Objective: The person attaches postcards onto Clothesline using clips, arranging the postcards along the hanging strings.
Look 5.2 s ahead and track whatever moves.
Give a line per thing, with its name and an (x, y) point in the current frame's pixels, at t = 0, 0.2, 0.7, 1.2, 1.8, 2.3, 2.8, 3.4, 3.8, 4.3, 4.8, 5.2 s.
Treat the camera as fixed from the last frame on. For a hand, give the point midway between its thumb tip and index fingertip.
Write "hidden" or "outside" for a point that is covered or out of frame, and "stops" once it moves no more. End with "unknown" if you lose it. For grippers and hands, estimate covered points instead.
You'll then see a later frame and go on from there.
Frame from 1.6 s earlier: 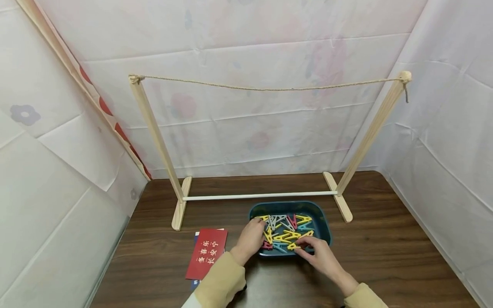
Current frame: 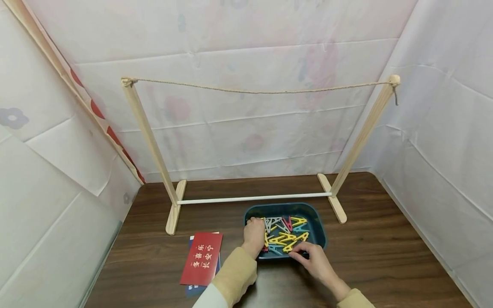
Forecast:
turquoise plastic clip: hidden hidden hidden hidden (257, 226) (263, 229) (270, 235) (275, 241) (278, 243) (280, 242) stops
left hand: (253, 229) (253, 228) (254, 227) (255, 224) (254, 223) (261, 229) (268, 233) (276, 236) (279, 239) (280, 239) (278, 242) (277, 246)
right hand: (283, 255) (283, 255) (283, 255) (283, 255) (283, 254) (283, 252) (284, 246) (284, 240) (283, 241) (284, 241) stops

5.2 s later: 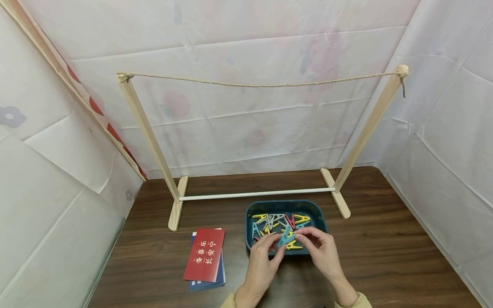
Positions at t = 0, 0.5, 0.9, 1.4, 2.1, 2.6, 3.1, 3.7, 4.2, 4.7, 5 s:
turquoise plastic clip: (285, 238) (285, 238) (285, 239) (286, 240) (285, 244) stops
left hand: (279, 243) (278, 243) (279, 243) (278, 243) (277, 246) (267, 246) (241, 248) (214, 254) (199, 260) (196, 264) (194, 266)
right hand: (289, 236) (288, 235) (287, 235) (285, 238) (284, 243) (284, 244) (286, 247) stops

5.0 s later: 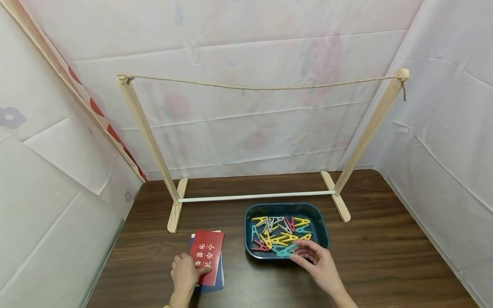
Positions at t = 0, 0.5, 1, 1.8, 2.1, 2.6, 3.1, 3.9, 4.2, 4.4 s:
turquoise plastic clip: (287, 251) (288, 251) (291, 251) (299, 247) (303, 242) (309, 237) (318, 228) (335, 202) (341, 192) (344, 184)
red postcard with Chinese lettering: (205, 257) (204, 258) (203, 255) (206, 253) (208, 251) (215, 241) (232, 233) (272, 218) (280, 212) (285, 207)
left hand: (192, 269) (188, 269) (184, 259) (188, 256) (189, 254) (197, 247) (213, 239) (248, 221) (258, 214) (264, 210)
right hand: (287, 251) (288, 251) (290, 251) (299, 246) (303, 242) (307, 238) (316, 228) (329, 204) (334, 194) (340, 185)

